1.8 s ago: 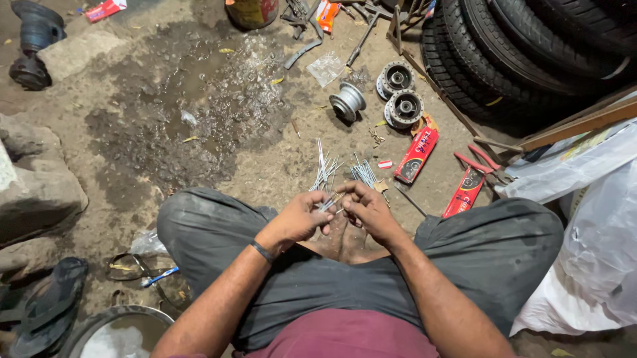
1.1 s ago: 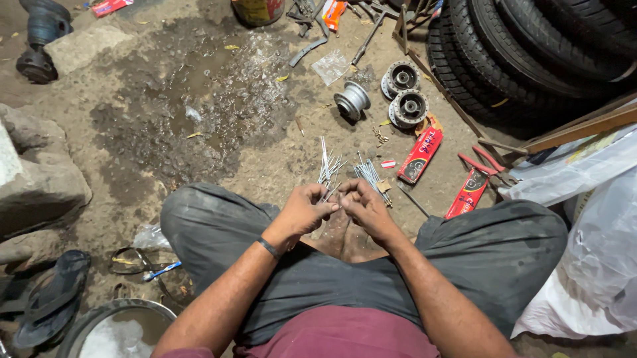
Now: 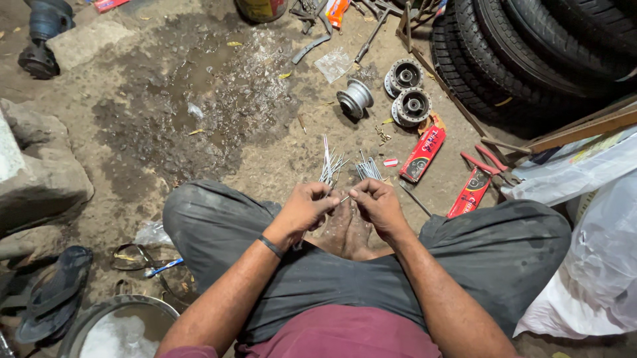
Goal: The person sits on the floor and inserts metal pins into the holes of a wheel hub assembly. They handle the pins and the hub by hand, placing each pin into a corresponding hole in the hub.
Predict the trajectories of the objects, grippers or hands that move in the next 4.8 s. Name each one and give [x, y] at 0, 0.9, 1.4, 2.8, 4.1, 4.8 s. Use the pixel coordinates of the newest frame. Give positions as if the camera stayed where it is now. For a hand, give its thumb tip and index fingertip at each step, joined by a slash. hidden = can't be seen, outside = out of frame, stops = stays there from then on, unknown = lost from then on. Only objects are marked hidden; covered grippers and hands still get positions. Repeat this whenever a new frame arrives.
small bunch of silver spokes: [330, 200] [325, 197] [337, 198] [315, 155] hidden hidden
bundle of brass-tipped metal spokes: [368, 170] [368, 170] [368, 170] [368, 170] [362, 168] [382, 139]
left hand: [336, 202]/[336, 205] [327, 205]/[333, 199] [338, 208]/[333, 203] [315, 163]/[310, 159] [326, 168]/[325, 163] [338, 147]/[341, 138]
right hand: [350, 191]/[352, 195] [362, 188]/[359, 181] [352, 193]/[352, 183] [393, 152]/[391, 150] [367, 188]/[375, 181] [378, 151]/[384, 151]

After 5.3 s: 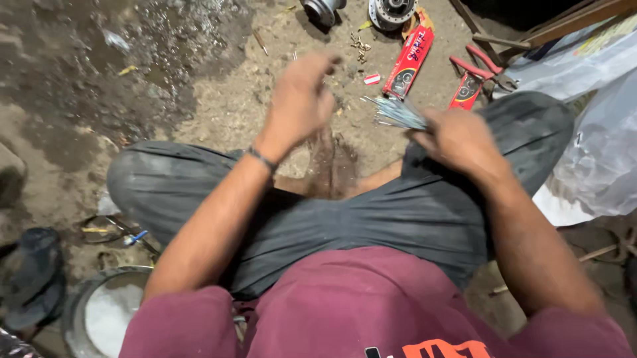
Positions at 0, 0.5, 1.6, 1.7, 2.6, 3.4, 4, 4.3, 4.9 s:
bundle of brass-tipped metal spokes: [406, 116] [323, 178] [335, 142] [334, 137] [324, 132] [320, 136] [318, 136] stops
left hand: [325, 89]/[337, 60] [304, 191]/[300, 184] [339, 155]/[335, 150] [337, 151]/[335, 145] [331, 149]/[330, 144] [330, 148]/[326, 150] [327, 151]/[325, 145] stops
right hand: [414, 139]/[420, 123] [361, 119]/[345, 111] [349, 123]/[353, 118] [343, 126]/[347, 133] [344, 130]/[338, 124] [342, 125]/[347, 134] [341, 125]/[341, 120] [343, 130]/[339, 124] [340, 134]/[336, 127]

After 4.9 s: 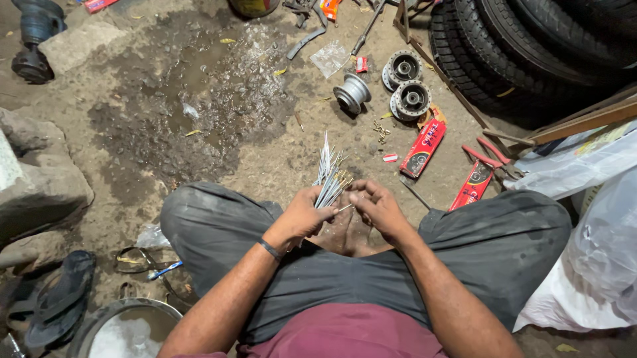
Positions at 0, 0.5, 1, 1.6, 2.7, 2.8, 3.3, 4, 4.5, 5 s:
right hand: [354, 199]/[351, 193] [357, 194]/[359, 196] [364, 186]/[360, 185] [365, 197]/[359, 181] [354, 200]/[356, 191] [354, 198]/[352, 193] [354, 196]/[351, 193] [357, 194]/[360, 202] [357, 197]/[354, 182] [356, 198]/[351, 192]

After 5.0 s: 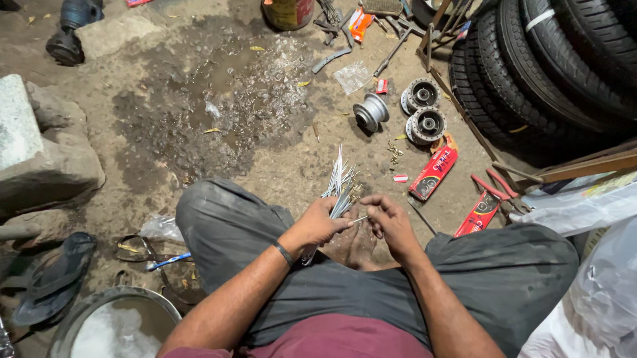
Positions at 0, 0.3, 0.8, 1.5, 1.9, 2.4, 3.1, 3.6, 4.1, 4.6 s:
right hand: [368, 211]/[363, 205] [370, 207]/[365, 205] [368, 207]/[373, 215] [367, 208]/[360, 209] [368, 209]/[368, 212] [364, 208]/[361, 208] [363, 210]/[361, 212] [366, 210]/[366, 206] [373, 208]/[370, 202] [365, 210]/[367, 213]

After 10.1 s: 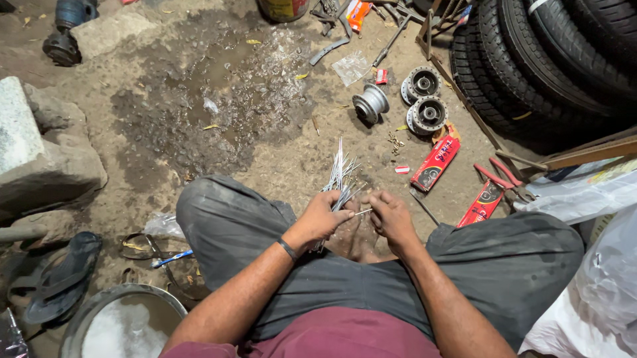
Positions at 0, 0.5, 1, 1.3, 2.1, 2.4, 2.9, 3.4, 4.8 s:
right hand: [371, 200]/[365, 203] [370, 202]/[365, 202] [373, 201]/[367, 195] [370, 202]/[365, 195] [374, 203]/[376, 188] [371, 200]/[364, 199] [373, 199]/[367, 197] [369, 199]/[370, 205] [380, 199]/[375, 192]

